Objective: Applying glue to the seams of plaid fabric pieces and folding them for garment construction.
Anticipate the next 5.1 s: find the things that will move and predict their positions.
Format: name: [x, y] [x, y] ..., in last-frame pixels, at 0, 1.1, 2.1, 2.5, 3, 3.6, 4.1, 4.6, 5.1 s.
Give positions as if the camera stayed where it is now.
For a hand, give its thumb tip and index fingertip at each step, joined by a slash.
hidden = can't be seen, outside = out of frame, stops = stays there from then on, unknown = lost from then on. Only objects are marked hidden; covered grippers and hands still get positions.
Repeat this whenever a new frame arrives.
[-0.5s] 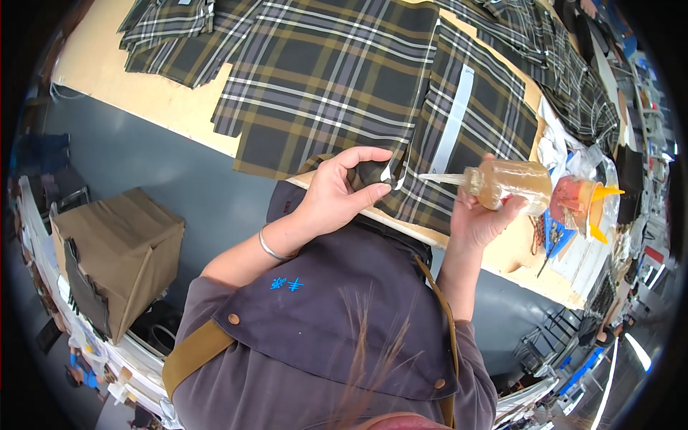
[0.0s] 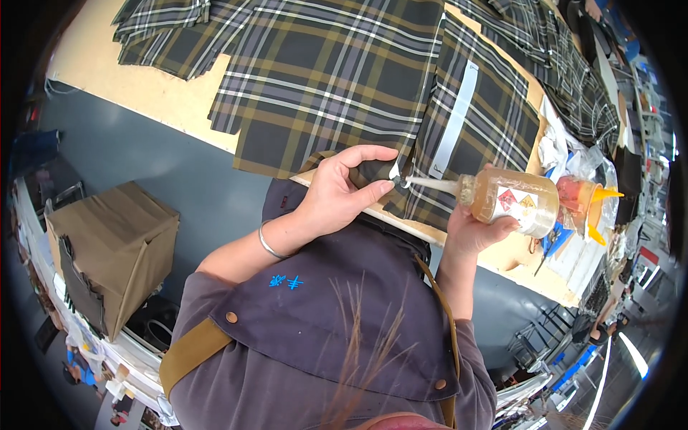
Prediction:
clear glue bottle with long nozzle: [510, 200] [513, 192] [503, 206] [502, 189] [502, 211] [540, 130] [386, 18] [565, 166] [526, 162]
joined plaid fabric panels with pale blue strip: [382, 95] [382, 95] [385, 95] [382, 95] [383, 97] [368, 95] [378, 114] [397, 26] [366, 59]
left hand: [386, 186]/[392, 155] [384, 190]/[390, 156] [379, 189]/[384, 153] [381, 189]/[385, 153] [382, 194]/[385, 155] [389, 204]/[400, 174] [404, 209]/[426, 191] [391, 141]/[406, 102] [315, 114]/[317, 106]
right hand: [514, 225]/[506, 167] [533, 209]/[507, 164] [497, 219]/[493, 176] [533, 207]/[487, 160] [493, 235]/[504, 172] [573, 150]/[520, 93] [384, 3]/[372, 10] [585, 173]/[574, 141] [554, 176]/[525, 133]

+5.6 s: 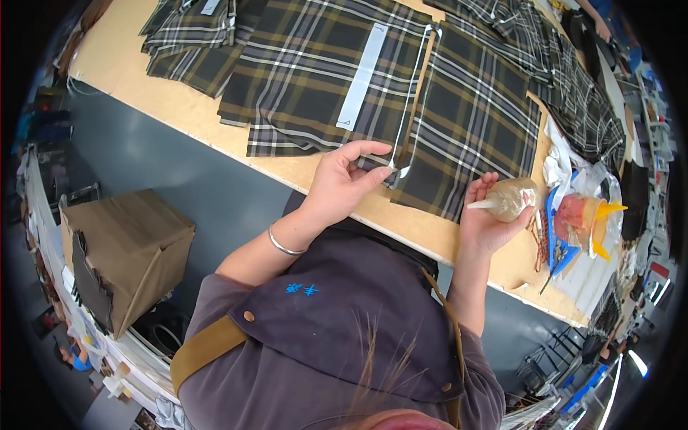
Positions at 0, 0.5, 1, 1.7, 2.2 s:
clear glue bottle with long nozzle: [511, 200] [498, 200] [492, 209] [516, 201] [506, 202]
right hand: [534, 207]/[508, 176] [496, 221]/[487, 163] [472, 227]/[504, 173] [537, 217]/[511, 176] [513, 216]/[497, 182]

